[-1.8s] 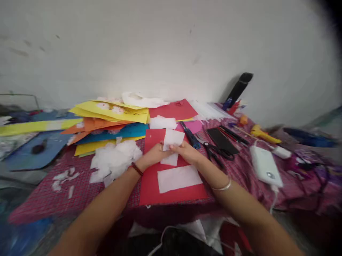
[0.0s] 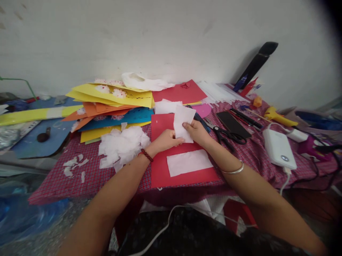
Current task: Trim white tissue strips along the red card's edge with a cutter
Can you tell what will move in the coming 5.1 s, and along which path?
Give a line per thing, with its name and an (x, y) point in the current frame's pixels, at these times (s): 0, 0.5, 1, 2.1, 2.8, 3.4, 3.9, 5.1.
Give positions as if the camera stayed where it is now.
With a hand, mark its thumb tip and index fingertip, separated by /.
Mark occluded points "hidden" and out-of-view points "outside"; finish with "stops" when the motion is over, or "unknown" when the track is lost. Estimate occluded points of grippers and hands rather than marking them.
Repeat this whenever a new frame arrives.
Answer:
white tissue strip: (184, 124) (169, 128) (177, 124) (172, 120) (174, 116) (165, 118) (169, 119) (178, 134)
left hand: (188, 141)/(177, 143) (174, 118)/(169, 118) (175, 118)/(166, 121) (167, 115)/(159, 113) (161, 106)/(158, 115) (170, 120)/(171, 132) (176, 120)/(172, 134) (177, 137)/(174, 132)
right hand: (179, 125)/(182, 129) (174, 136)/(175, 138) (186, 118)/(186, 121) (184, 121)/(187, 121) (183, 123)/(183, 123) (181, 124)/(181, 129) (177, 136)/(178, 134) (182, 133)/(180, 130)

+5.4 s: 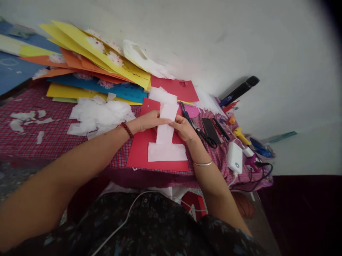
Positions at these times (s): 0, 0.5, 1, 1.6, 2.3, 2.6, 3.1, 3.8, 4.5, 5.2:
white tissue strip: (167, 123) (169, 125) (166, 126) (167, 126) (179, 123) (181, 123) (187, 126) (195, 120) (185, 119) (174, 128)
left hand: (170, 123)/(168, 121) (170, 122)/(161, 123) (171, 118)/(166, 118) (172, 111)/(167, 113) (174, 121)/(168, 120) (170, 121)/(169, 116) (170, 117)/(169, 115) (168, 109)/(163, 106) (155, 112)/(153, 108) (149, 112)/(151, 112)
right hand: (167, 124)/(166, 120) (171, 118)/(171, 115) (173, 116)/(176, 118) (172, 116)/(175, 119) (181, 110)/(182, 115) (171, 117)/(170, 114) (172, 118)/(170, 115) (168, 120)/(169, 122) (174, 117)/(177, 114) (176, 120)/(173, 111)

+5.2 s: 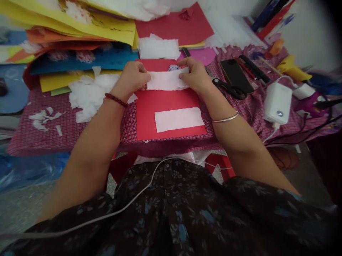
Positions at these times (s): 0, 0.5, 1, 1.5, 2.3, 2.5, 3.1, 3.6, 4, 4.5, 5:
white tissue strip: (167, 80) (170, 71) (173, 76) (197, 67) stops
white tissue strip: (179, 119) (180, 118) (177, 123) (184, 124) (167, 94) stops
white tissue strip: (159, 48) (159, 48) (159, 48) (159, 48) (161, 51) (160, 48) (170, 42) (177, 70) (173, 67) (175, 68) (171, 77)
left hand: (146, 79)/(147, 77) (171, 123)/(176, 106) (173, 112)/(169, 113) (177, 121)/(170, 119) (160, 56)/(160, 41) (162, 45)/(160, 43) (173, 24)/(166, 34) (172, 54)/(167, 68) (177, 68)/(166, 73) (169, 62)/(167, 63) (164, 62)/(153, 68)
right hand: (182, 78)/(176, 67) (179, 79)/(174, 69) (182, 84)/(172, 72) (182, 84)/(171, 71) (176, 83)/(167, 74) (175, 82)/(166, 75) (190, 42)/(179, 46) (172, 68)/(176, 72) (173, 65)/(174, 58) (176, 63)/(173, 70) (175, 65)/(173, 74)

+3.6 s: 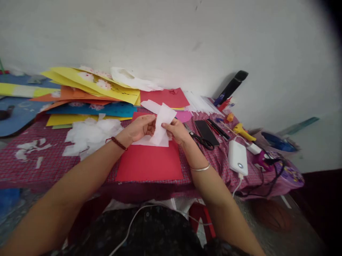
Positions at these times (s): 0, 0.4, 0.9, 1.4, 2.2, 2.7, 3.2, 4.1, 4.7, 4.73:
left hand: (159, 116)/(155, 122) (162, 123)/(154, 125) (156, 119)/(156, 119) (154, 118)/(146, 120) (143, 108)/(144, 115) (145, 104)/(145, 114) (157, 139)/(164, 135) (160, 123)/(156, 127) (163, 126)/(161, 128) (163, 126)/(161, 128)
right hand: (158, 124)/(162, 125) (159, 121)/(162, 115) (162, 120)/(161, 123) (162, 120)/(160, 125) (168, 123)/(168, 123) (169, 126)/(167, 124) (168, 124)/(169, 123) (165, 121)/(167, 124) (165, 123)/(167, 129) (165, 123)/(167, 128)

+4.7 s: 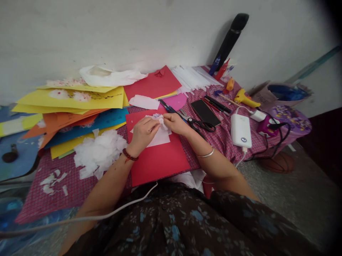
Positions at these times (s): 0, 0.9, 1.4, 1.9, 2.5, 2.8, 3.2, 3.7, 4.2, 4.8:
white tissue strip: (160, 123) (160, 125) (158, 126) (161, 111) (159, 111) (159, 112) (159, 114) (159, 114) (158, 116) (156, 116)
left hand: (159, 124)/(158, 126) (157, 125)/(156, 126) (149, 114)/(153, 120) (147, 118)/(145, 120) (152, 118)/(151, 120) (149, 119)/(148, 120) (146, 118)/(146, 120) (143, 114)/(142, 117) (143, 115)/(137, 115) (143, 116)/(138, 118)
right hand: (160, 120)/(164, 124) (157, 121)/(164, 127) (157, 126)/(157, 124) (172, 109)/(169, 107) (170, 110)/(170, 108) (168, 110)/(171, 109) (169, 110)/(170, 108) (167, 111)/(169, 110) (166, 112)/(169, 111) (164, 110)/(169, 112)

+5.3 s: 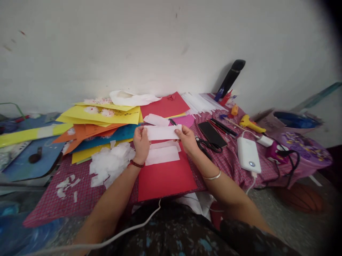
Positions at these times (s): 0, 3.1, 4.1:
white tissue strip: (162, 133) (163, 143) (163, 143)
large white tissue sheet: (134, 98) (103, 189) (163, 186)
left hand: (147, 127)/(145, 130) (110, 174)/(118, 192) (142, 219)/(133, 226)
right hand: (173, 129)/(175, 131) (150, 187)/(136, 167) unknown

